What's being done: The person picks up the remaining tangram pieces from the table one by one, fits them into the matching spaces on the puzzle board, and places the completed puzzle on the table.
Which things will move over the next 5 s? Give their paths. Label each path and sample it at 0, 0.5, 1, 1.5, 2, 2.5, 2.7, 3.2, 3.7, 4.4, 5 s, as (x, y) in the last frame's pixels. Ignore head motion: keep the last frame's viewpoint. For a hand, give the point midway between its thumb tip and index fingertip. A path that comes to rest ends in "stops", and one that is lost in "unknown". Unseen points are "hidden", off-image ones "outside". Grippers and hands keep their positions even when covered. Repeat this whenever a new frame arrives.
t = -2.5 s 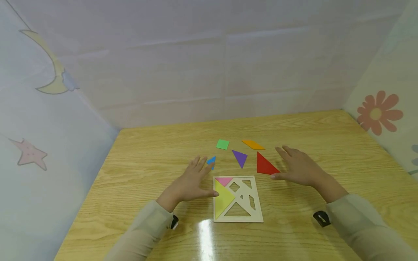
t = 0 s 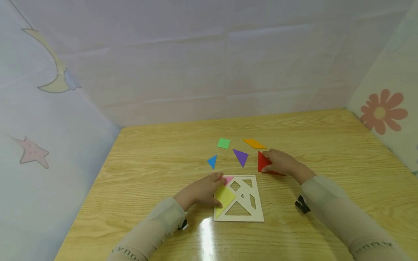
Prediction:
right hand: (267, 163) (265, 162) (265, 161) (266, 160) (266, 159) (272, 157) (274, 156) (280, 156) (282, 157) (281, 161) (279, 163)

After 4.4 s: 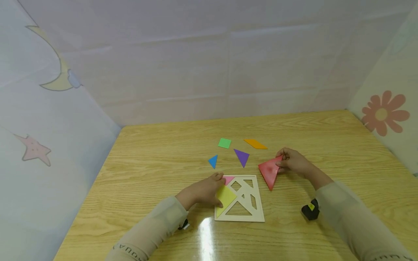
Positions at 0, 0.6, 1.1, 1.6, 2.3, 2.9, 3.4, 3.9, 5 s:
large red triangle tangram piece: (270, 170) (267, 171) (266, 173) (263, 176) (261, 181) (259, 182) (257, 184) (255, 187) (254, 194)
right hand: (282, 161) (280, 163) (278, 165) (276, 168) (273, 172) (272, 174) (270, 177) (268, 180) (268, 187)

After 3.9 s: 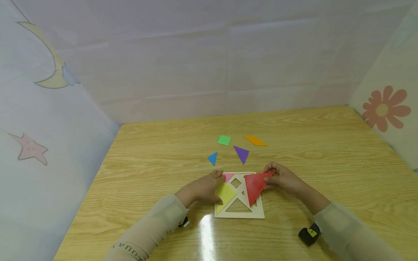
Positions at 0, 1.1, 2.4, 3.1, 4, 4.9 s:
large red triangle tangram piece: (255, 185) (254, 191) (255, 194) (254, 195) (253, 198) (252, 201)
right hand: (268, 177) (268, 184) (268, 189) (268, 192) (268, 196) (266, 201)

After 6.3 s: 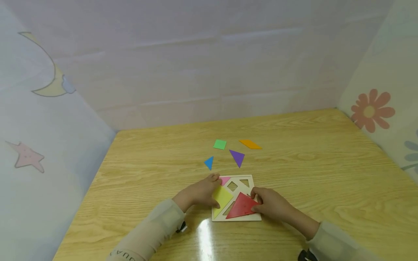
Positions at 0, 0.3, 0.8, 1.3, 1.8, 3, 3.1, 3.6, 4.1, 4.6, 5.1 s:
large red triangle tangram piece: (242, 207) (240, 208) (240, 209) (237, 209) stops
right hand: (256, 206) (254, 207) (253, 209) (251, 211) (251, 212) (249, 212) (248, 212) (246, 211) (246, 210) (245, 205) (247, 191)

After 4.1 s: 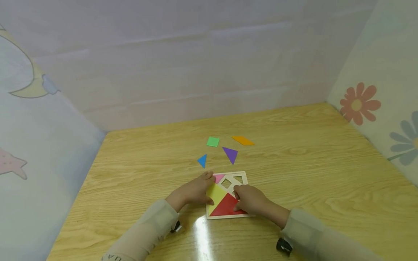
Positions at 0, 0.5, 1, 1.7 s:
right hand: (240, 207) (240, 202) (241, 188) unknown

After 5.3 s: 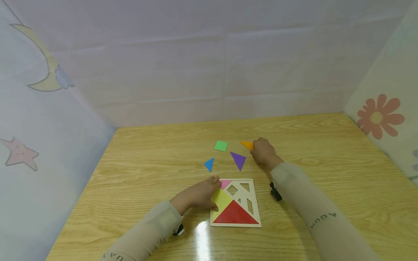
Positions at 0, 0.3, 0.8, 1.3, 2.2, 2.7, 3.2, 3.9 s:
orange parallelogram tangram piece: (251, 146) (251, 147) (251, 151) (255, 152) (258, 156) (258, 158) (257, 159) (256, 163)

